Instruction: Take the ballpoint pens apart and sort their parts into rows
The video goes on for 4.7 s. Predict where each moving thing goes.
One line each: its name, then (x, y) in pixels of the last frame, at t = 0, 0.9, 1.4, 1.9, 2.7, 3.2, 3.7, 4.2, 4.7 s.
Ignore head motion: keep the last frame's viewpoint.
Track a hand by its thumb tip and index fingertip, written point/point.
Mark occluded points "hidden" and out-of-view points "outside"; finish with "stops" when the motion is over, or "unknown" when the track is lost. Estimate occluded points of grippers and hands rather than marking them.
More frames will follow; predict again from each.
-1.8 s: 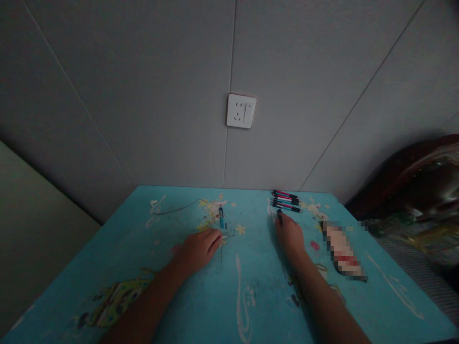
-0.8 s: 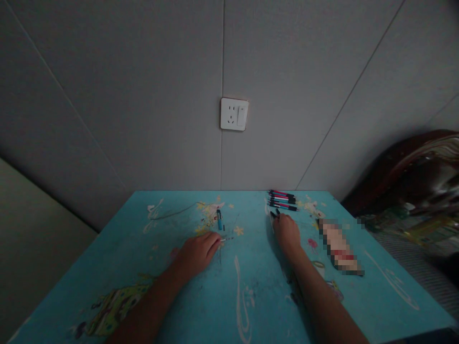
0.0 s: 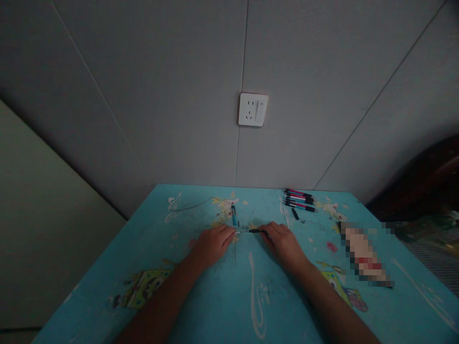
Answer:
pink ballpoint pen: (235, 232) (236, 242) (237, 238) (238, 245) (235, 239) (238, 239) (238, 239) (239, 242) (243, 245)
black pen grip section: (255, 231) (242, 242) (245, 236) (245, 244) (242, 238) (245, 238) (244, 238) (245, 242) (247, 245)
left hand: (233, 236)/(235, 236) (240, 246)/(242, 242) (238, 240)/(240, 239) (242, 249)/(241, 244) (241, 244)/(239, 241) (239, 242)/(242, 240) (239, 242)/(241, 241) (242, 249)/(243, 242) (242, 248)/(242, 247)
right hand: (263, 234)/(259, 231) (251, 245)/(246, 241) (256, 240)/(252, 235) (251, 248)/(247, 244) (259, 239)/(253, 233) (259, 240)/(254, 237) (259, 240)/(253, 237) (254, 244)/(249, 242) (253, 245)/(253, 251)

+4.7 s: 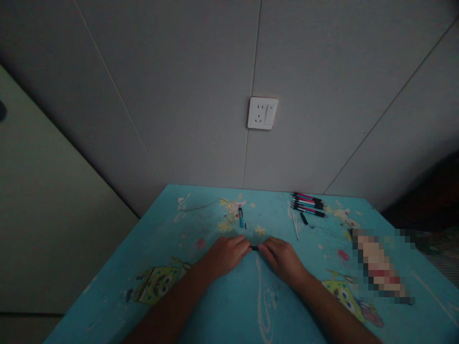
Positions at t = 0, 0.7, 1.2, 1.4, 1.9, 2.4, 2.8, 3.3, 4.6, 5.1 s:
pink ballpoint pen: (250, 247) (248, 246) (249, 245) (249, 245) (250, 246) (250, 246) (251, 247) (260, 247) (315, 236) (316, 237)
black pen grip section: (255, 248) (255, 247) (257, 246) (256, 247) (256, 247) (254, 246) (255, 247) (268, 244) hidden hidden
left hand: (249, 251)/(249, 250) (252, 254)/(250, 248) (248, 249)/(254, 244) (248, 248)/(254, 243) (249, 248)/(252, 245) (247, 249)/(251, 246) (245, 249)/(251, 245) (246, 250)/(255, 258) (247, 248)/(249, 250) (247, 248)/(249, 249)
right hand: (261, 248)/(261, 254) (263, 252)/(261, 251) (268, 248)/(268, 259) (263, 253)/(260, 245) (261, 253)/(261, 250) (259, 253)/(259, 250) (260, 254)/(264, 255) (273, 246)/(267, 243) (327, 224)/(316, 248) (330, 226)/(319, 249)

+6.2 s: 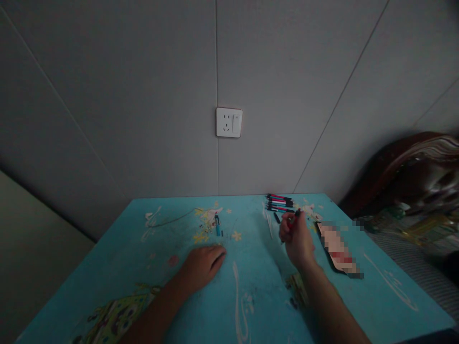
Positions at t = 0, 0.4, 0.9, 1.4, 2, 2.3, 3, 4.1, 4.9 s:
pink ballpoint pen: (291, 226) (287, 211) (283, 210) (285, 214) stops
blue pen barrel: (217, 226) (217, 226) (217, 226) (214, 225) (214, 240) (215, 239) (214, 234) (220, 240) (206, 231)
white ink refill: (270, 226) (270, 226) (270, 226) (270, 226) (270, 226) (270, 226) (270, 226) (270, 226) (256, 224)
left hand: (224, 256)/(228, 256) (224, 257)/(228, 256) (209, 234)/(220, 225) (211, 235)/(220, 230) (213, 242)/(216, 239) (214, 241)/(215, 239) (211, 238)/(217, 231) (216, 244)/(224, 238) (208, 235)/(211, 229)
right hand: (299, 214)/(285, 219) (296, 217)/(290, 212) (286, 215)/(281, 210) (292, 217)/(289, 214) (292, 217)/(288, 214) (292, 216)/(288, 213) (222, 234)/(225, 235) (227, 240)/(225, 238) (272, 228)/(273, 231)

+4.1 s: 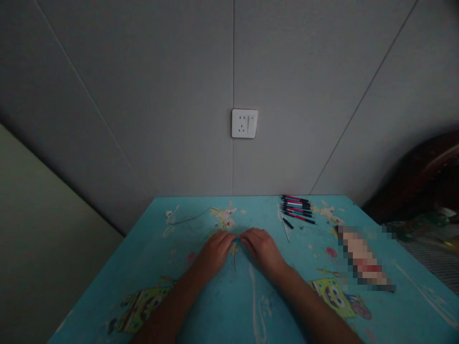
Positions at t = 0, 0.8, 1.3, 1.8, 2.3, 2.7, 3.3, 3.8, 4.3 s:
blue pen barrel: (235, 240) (222, 231) (184, 224) (189, 224) (189, 231) (196, 241) (228, 243) (231, 246) (227, 244)
white ink refill: (286, 231) (273, 227) (265, 225) (253, 230) (253, 231) (253, 232) (241, 237) (237, 244) (229, 232)
left hand: (232, 244)/(239, 239) (224, 235)/(226, 229) (181, 213)/(183, 212) (187, 217)/(186, 217) (196, 228)/(192, 226) (203, 243)/(200, 244) (231, 246)/(231, 245) (233, 249)/(236, 246) (233, 237)/(235, 242)
right hand: (243, 240)/(241, 238) (288, 230)/(289, 234) (273, 229)/(272, 229) (263, 233)/(260, 232) (261, 235)/(260, 235) (261, 234)/(261, 236) (253, 238)/(249, 237) (244, 246)/(242, 245) (239, 242)/(239, 237)

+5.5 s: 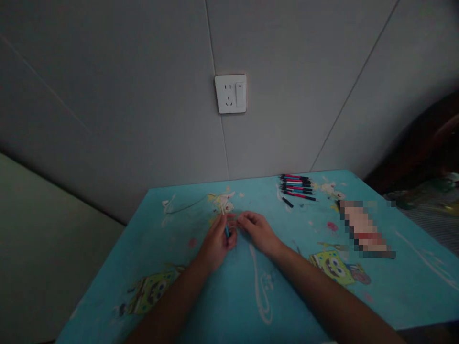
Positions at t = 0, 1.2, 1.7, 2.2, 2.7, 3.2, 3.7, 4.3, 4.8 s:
blue pen barrel: (227, 231) hidden hidden (215, 226) (210, 219) (165, 208) (201, 212) (215, 228) (220, 229)
white ink refill: (224, 212) hidden hidden (222, 239) (226, 234) (240, 217) (238, 218) (238, 221) (235, 221)
left hand: (226, 215)/(236, 215) (238, 234)/(240, 236) (226, 218)/(229, 229) (210, 212)/(212, 212) (202, 207)/(203, 205) (163, 202)/(161, 199) (200, 207)/(197, 204) (222, 226)/(224, 218) unknown
right hand: (240, 217)/(237, 222) (248, 215)/(248, 220) (243, 218)/(243, 224) (229, 249)/(229, 253) (235, 249)/(236, 253) (252, 232)/(252, 235) (249, 233)/(248, 235) stops

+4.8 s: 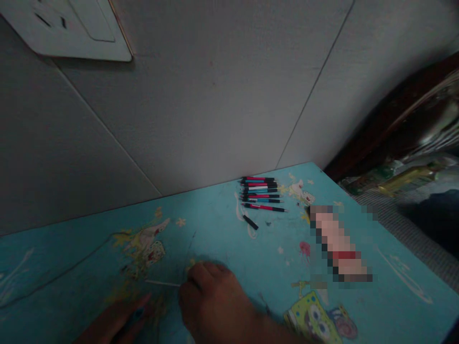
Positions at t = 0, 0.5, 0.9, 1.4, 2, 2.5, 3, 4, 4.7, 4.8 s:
blue pen barrel: (133, 309) (147, 306) (157, 304) (142, 334) (147, 323) outside (134, 283) (104, 327) (138, 288) (147, 292)
white ink refill: (164, 283) (163, 284) (158, 284) (160, 287) (155, 291) (162, 294) (159, 306) (166, 298) (190, 244) (204, 239)
right hand: (183, 302)/(187, 301) (183, 299)/(186, 301) (182, 304)/(179, 300) (161, 337)/(162, 324) (164, 337)/(158, 328) (184, 293)/(185, 292) (183, 297)/(185, 295) (182, 296)/(190, 291) (199, 264)/(196, 252) (201, 260)/(199, 255)

